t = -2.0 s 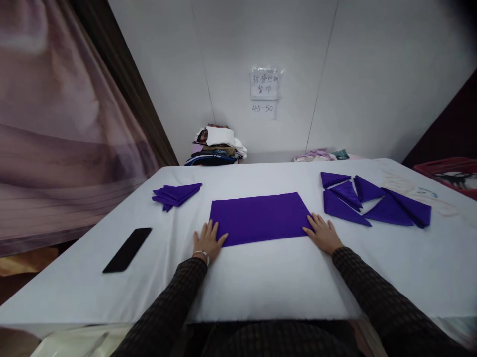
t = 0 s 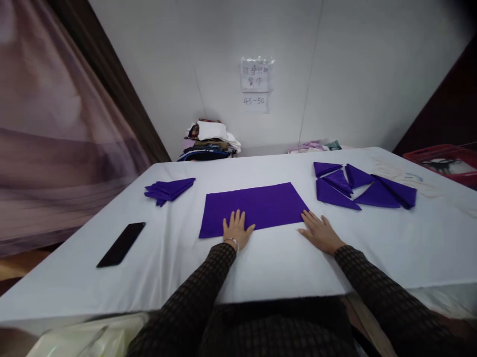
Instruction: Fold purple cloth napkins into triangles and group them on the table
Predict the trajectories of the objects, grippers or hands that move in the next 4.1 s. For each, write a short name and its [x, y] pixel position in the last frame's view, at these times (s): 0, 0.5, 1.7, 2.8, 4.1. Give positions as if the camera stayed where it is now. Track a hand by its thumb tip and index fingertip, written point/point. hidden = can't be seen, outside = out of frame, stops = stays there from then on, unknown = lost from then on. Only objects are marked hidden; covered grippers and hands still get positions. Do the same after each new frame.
purple cloth napkin: [253, 207] [253, 207] [252, 210] [275, 220] [274, 220]
left hand: [252, 224]/[242, 213] [206, 240]/[208, 229] [207, 239]/[216, 234] [253, 208]/[251, 211] [246, 215]/[247, 207]
right hand: [300, 229]/[300, 214] [298, 229]/[298, 215] [224, 244]/[220, 223] [295, 215]/[290, 214] [303, 214]/[304, 217]

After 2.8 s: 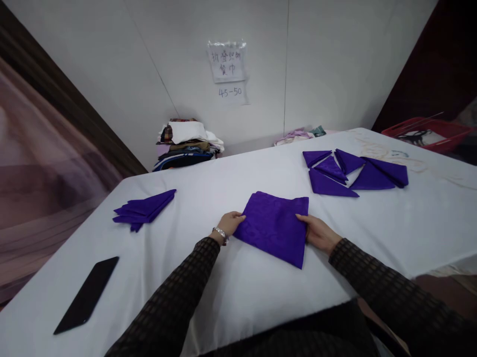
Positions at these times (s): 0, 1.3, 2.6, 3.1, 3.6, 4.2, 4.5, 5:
left hand: [247, 216]/[245, 218] [241, 224]/[240, 214] [295, 277]/[294, 246] [296, 279]/[295, 246] [262, 238]/[257, 222] [253, 205]/[248, 200] [251, 193]/[250, 192] [260, 210]/[258, 199]
right hand: [294, 216]/[289, 215] [302, 212]/[305, 215] [283, 229]/[277, 215] [287, 217]/[284, 202] [277, 253]/[268, 228] unknown

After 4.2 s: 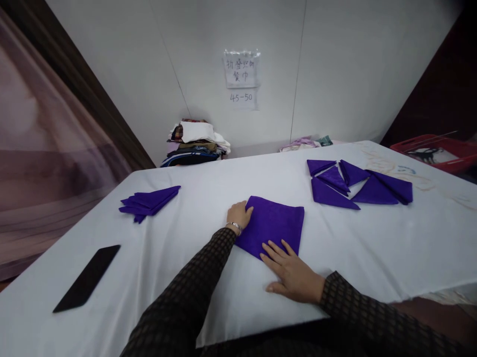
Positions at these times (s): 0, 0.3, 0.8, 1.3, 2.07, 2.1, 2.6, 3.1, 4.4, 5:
left hand: [253, 208]/[249, 203] [252, 197]/[251, 195] [260, 214]/[258, 203] [260, 237]/[259, 219] [262, 249]/[263, 230] [262, 249]/[262, 230] [263, 249]/[261, 230] [262, 248]/[262, 228] [242, 224]/[240, 214] [241, 256]/[238, 239]

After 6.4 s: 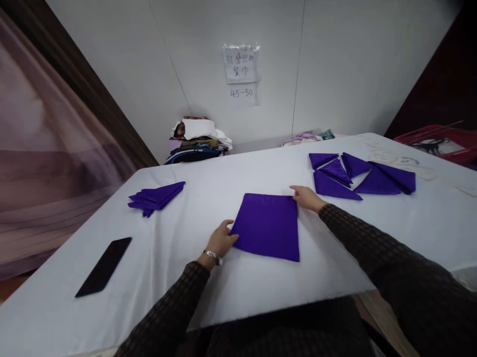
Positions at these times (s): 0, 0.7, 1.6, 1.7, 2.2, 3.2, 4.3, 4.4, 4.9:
purple cloth napkin: [267, 224] [271, 227] [276, 226] [277, 225] [276, 224] [273, 231] [272, 230] [272, 230] [276, 228]
left hand: [237, 235]/[235, 223] [259, 256]/[257, 246] [242, 226]/[241, 219] [240, 226]/[241, 219] [240, 225]/[238, 217] [242, 248]/[246, 238] [241, 245]/[246, 236] [241, 245]/[245, 236] [278, 233]/[281, 221]
right hand: [295, 197]/[288, 188] [266, 278]/[254, 252] [277, 213]/[276, 211] [277, 212]/[276, 211] [277, 208]/[280, 210] [276, 211]/[277, 214] [274, 208]/[275, 208] stops

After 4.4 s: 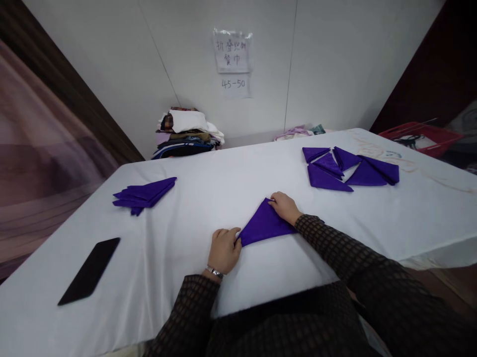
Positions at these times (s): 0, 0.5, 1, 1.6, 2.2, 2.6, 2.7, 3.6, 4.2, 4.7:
left hand: [239, 239]/[242, 230] [276, 226]/[278, 214] [271, 221]/[271, 207] [272, 217]/[269, 205] unknown
right hand: [270, 202]/[271, 201] [270, 202]/[270, 200] [267, 214]/[264, 205] [300, 227]/[295, 209] [316, 219]/[316, 221] [316, 220]/[318, 225] [317, 221]/[320, 226] [264, 221]/[264, 204] [265, 225]/[264, 207] [265, 225]/[264, 208]

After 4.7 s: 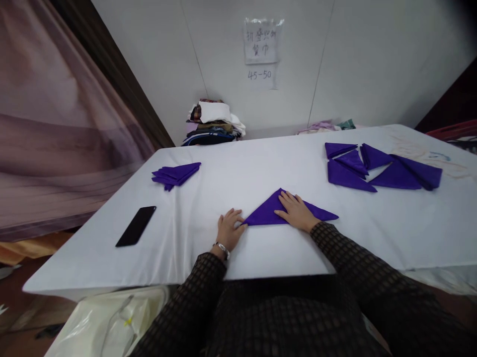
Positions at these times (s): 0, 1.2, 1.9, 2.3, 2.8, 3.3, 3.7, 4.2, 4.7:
purple cloth napkin: [283, 210] [283, 210] [283, 210] [282, 210] [280, 217] [281, 217] [282, 218] [287, 221] [283, 219]
left hand: [244, 225]/[245, 224] [278, 209]/[280, 200] [283, 205]/[280, 194] [263, 207]/[263, 200] [269, 226]/[268, 212] [271, 224]/[268, 211] [271, 221]/[268, 215] [270, 215]/[273, 213] [270, 221]/[271, 214]
right hand: [276, 212]/[277, 197] [277, 211]/[277, 196] [277, 210]/[278, 195] [274, 212]/[278, 196] [280, 220]/[273, 201] [277, 251]/[271, 224] [283, 245]/[270, 228] [294, 219]/[285, 220] [292, 212]/[287, 211]

